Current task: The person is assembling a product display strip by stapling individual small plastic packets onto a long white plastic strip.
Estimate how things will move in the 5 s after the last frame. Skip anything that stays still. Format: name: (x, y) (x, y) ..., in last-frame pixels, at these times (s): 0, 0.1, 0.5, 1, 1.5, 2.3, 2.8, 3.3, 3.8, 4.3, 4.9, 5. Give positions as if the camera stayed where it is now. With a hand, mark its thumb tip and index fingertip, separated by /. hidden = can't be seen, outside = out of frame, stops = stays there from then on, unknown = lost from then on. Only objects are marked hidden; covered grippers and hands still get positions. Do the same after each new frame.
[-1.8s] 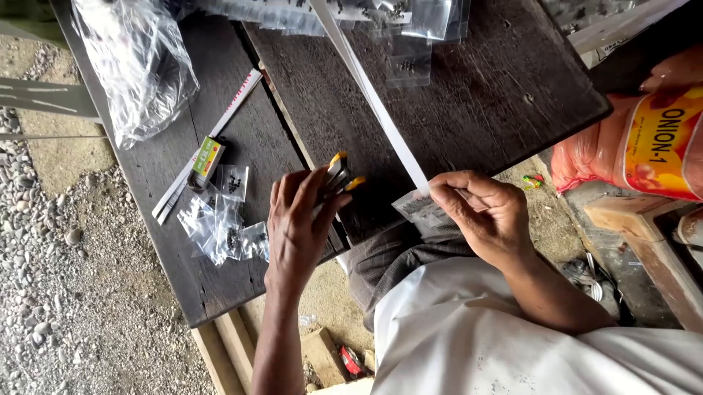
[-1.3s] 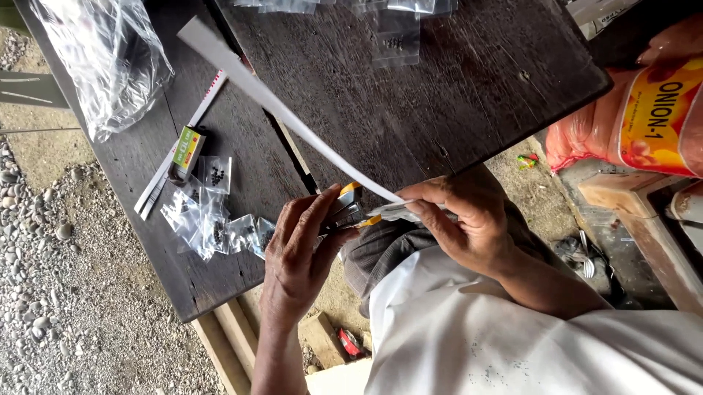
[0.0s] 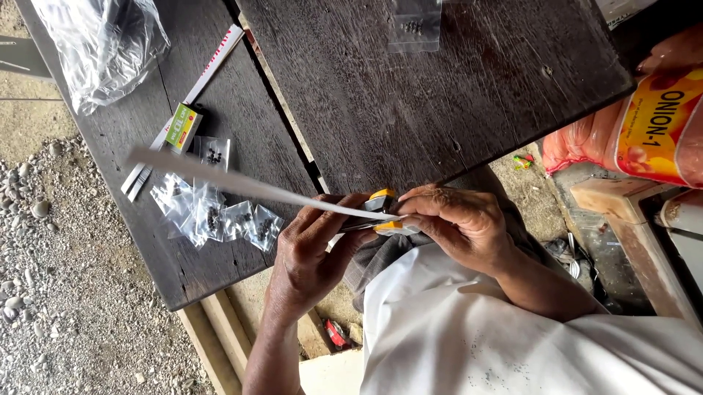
yellow and black stapler: (366, 214) (364, 214) (361, 226) (340, 216) (368, 207) (372, 211) (373, 213) (372, 210) (312, 154) (304, 166) stops
long white strip with stapled packets: (291, 197) (299, 178) (328, 136) (341, 133) (321, 139) (306, 164) (313, 159) (360, 131) (361, 110) (360, 112) (351, 109) (322, 119)
left hand: (370, 232)/(366, 195) (373, 232)/(366, 196) (388, 231)/(365, 219) (372, 256)/(340, 198) (378, 226)/(359, 181) (375, 227)/(368, 191) (375, 225)/(370, 196) (375, 222)/(367, 195) (328, 164)/(307, 134) (383, 198)/(376, 191) (385, 206)/(383, 205) (386, 206)/(379, 209)
right hand: (408, 217)/(402, 210) (410, 214)/(405, 209) (413, 211)/(407, 203) (419, 211)/(414, 205) (417, 206)/(409, 200) (411, 214)/(405, 208) (408, 214)/(401, 210) (409, 213)/(404, 196) (419, 189)/(415, 181) (414, 187)/(405, 176) (404, 189)/(402, 179) (401, 190)/(397, 183)

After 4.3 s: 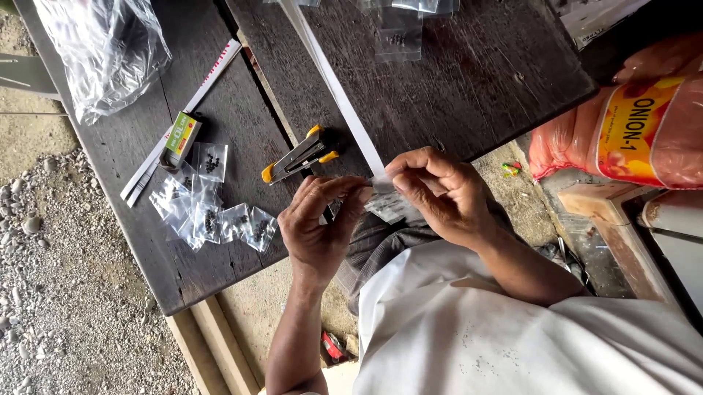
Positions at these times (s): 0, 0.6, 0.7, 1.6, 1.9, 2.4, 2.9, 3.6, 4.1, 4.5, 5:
yellow and black stapler: (301, 156) (301, 156) (301, 156) (301, 156) (301, 156) (301, 156) (301, 156) (301, 156) (304, 162) (340, 192) (355, 200)
long white strip with stapled packets: (349, 113) (340, 108) (314, 118) (326, 107) (298, 117) (301, 112) (305, 107) (353, 96) (365, 97) (339, 109) (317, 122)
left hand: (371, 190)/(364, 183) (373, 196)/(371, 194) (373, 196)/(366, 198) (367, 193)/(362, 189) (359, 184)/(356, 185) (356, 184)/(350, 188) (365, 188)/(357, 189) (302, 192)/(291, 163) (316, 174)/(303, 140) (349, 215)/(342, 164) (362, 220)/(356, 178)
right hand: (401, 182)/(392, 172) (391, 183)/(389, 175) (388, 184)/(385, 178) (383, 183)/(378, 178) (389, 174)/(373, 161) (371, 196)/(369, 179) (380, 197)/(376, 180) (403, 185)/(401, 171) (409, 183)/(410, 167) (413, 198)/(411, 186) (402, 204)/(398, 194)

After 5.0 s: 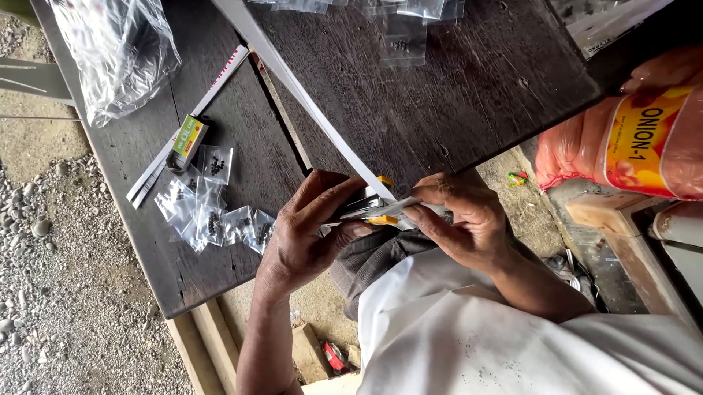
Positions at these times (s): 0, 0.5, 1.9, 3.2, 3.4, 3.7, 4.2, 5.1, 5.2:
yellow and black stapler: (362, 204) (367, 207) (374, 207) (302, 157) stops
long white strip with stapled packets: (325, 126) (311, 134) (329, 148) (368, 116) (368, 114) (355, 117) (330, 116) (390, 137) (381, 142)
left hand: (369, 225)/(364, 182) (369, 227)/(365, 186) (376, 220)/(369, 203) (373, 212)/(354, 185) (387, 209)/(373, 192) (373, 200)/(369, 195) (342, 175)/(345, 165) (275, 267)/(251, 252) (287, 269)/(254, 248)
right hand: (410, 210)/(407, 199) (405, 217)/(402, 210) (389, 222)/(384, 186) (403, 193)/(402, 178) (415, 185)/(404, 177) (401, 181)/(390, 175) (409, 144)/(344, 164) (416, 220)/(409, 215) (412, 225)/(405, 214)

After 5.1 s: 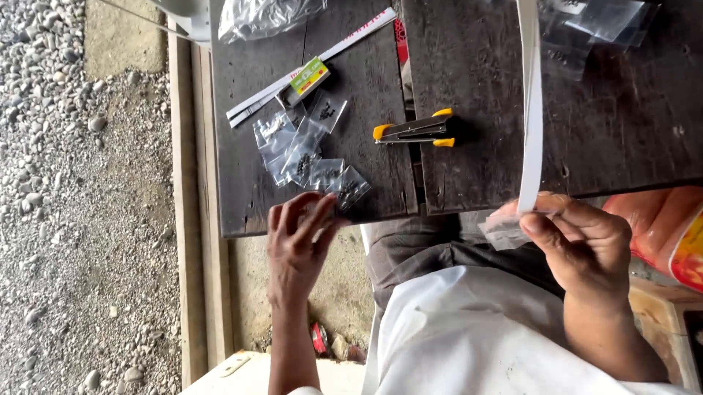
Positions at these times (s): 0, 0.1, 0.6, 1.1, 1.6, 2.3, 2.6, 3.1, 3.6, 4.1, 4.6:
long white strip with stapled packets: (533, 132) (515, 136) (488, 139) (488, 128) (463, 102) (475, 94) (456, 105) (482, 102) (462, 100) (453, 107) (501, 104)
small clear packet of black bits: (350, 188) (352, 183) (350, 202) (370, 316) (488, 215) (504, 193) (503, 199) (501, 197) (504, 193) (501, 196) hidden
left hand: (345, 222)/(334, 198) (354, 228)/(338, 196) (346, 211)/(334, 206) (363, 316)/(346, 307) (446, 208)/(451, 204) (496, 177)/(489, 174) (499, 187)/(496, 187) (491, 184)/(485, 187) (498, 176)/(486, 186) (498, 187)/(489, 187) (444, 149)/(433, 99)
right hand: (527, 220)/(517, 214) (515, 225)/(508, 213) (499, 225)/(496, 212) (496, 209)/(486, 200) (494, 193)/(486, 180) (509, 188)/(488, 182) (502, 191)/(489, 189) (497, 193)/(487, 184) (504, 192)/(490, 189) (497, 194)/(495, 186) (537, 192)/(532, 183)

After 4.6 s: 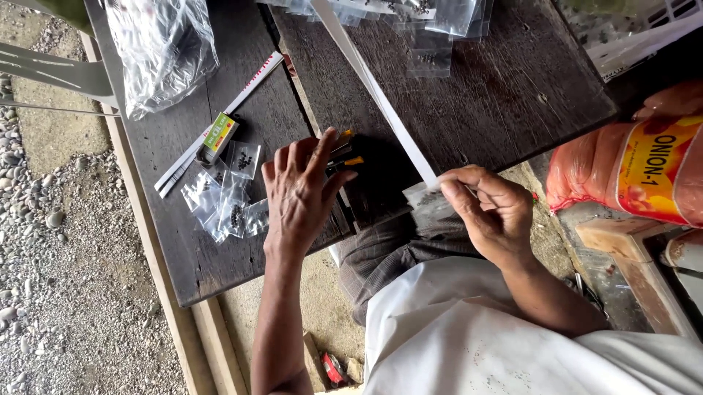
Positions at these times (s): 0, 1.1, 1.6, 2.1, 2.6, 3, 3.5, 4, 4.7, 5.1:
yellow and black stapler: (336, 156) (377, 210) (376, 209) (376, 211) (379, 211) (378, 199) (325, 181) (312, 182) stops
long white strip with stapled packets: (392, 118) (315, 199) (314, 184) (318, 184) (332, 182) (335, 148) (365, 173) (381, 141) stops
small clear packet of black bits: (233, 216) (233, 216) (233, 216) (233, 216) (233, 216) (233, 216) (233, 216) (235, 215) (221, 228) (277, 239)
left hand: (354, 172)/(331, 131) (389, 230)/(383, 182) (384, 223)/(381, 190) (385, 223)/(380, 191) (393, 222)/(387, 193) (390, 207)/(381, 194) (338, 196)/(313, 154) (233, 226)/(226, 216) (224, 230)/(219, 230) (263, 241)/(257, 243)
right hand: (448, 188)/(442, 180) (416, 219)/(406, 213) (414, 216)/(406, 213) (410, 216)/(403, 210) (393, 223)/(386, 187) (397, 221)/(390, 180) (407, 209)/(406, 194) (416, 199)/(417, 195) (417, 202)/(418, 197) (413, 203)/(414, 192)

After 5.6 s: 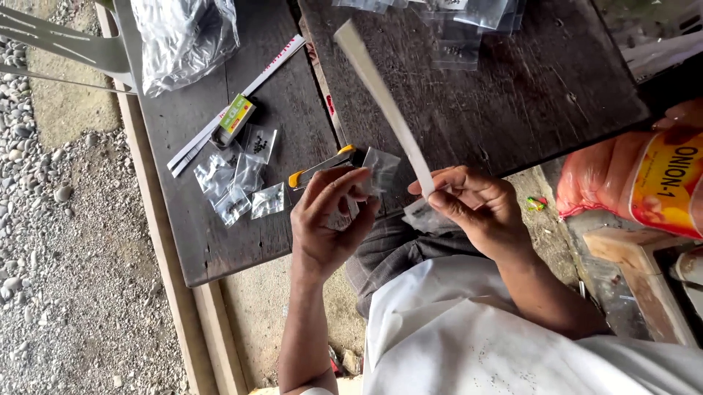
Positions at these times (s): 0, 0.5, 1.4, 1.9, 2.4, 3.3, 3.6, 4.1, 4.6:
yellow and black stapler: (324, 166) (324, 166) (324, 166) (324, 166) (324, 166) (331, 168) (331, 170) (381, 195) (388, 199)
long white strip with stapled packets: (403, 132) (410, 116) (393, 114) (390, 114) (392, 113) (400, 121) (389, 119) (353, 146) (338, 173)
small clear packet of black bits: (377, 172) (372, 189) (421, 187) (422, 190) (419, 191) hidden hidden hidden hidden
left hand: (372, 199)/(369, 174) (356, 194)/(365, 191) (428, 175)/(405, 141) (417, 180)/(410, 175) (412, 178)/(408, 179) (344, 192)/(322, 147) (340, 185)/(333, 152) (387, 212)/(385, 175) (396, 217)/(391, 176)
right hand: (433, 199)/(430, 193) (442, 183)/(430, 175) (428, 188)/(421, 179) (428, 184)/(420, 177) (428, 188)/(423, 178) (433, 188)/(427, 183) (434, 187)/(428, 183) (429, 192)/(423, 190) (428, 203)/(422, 200)

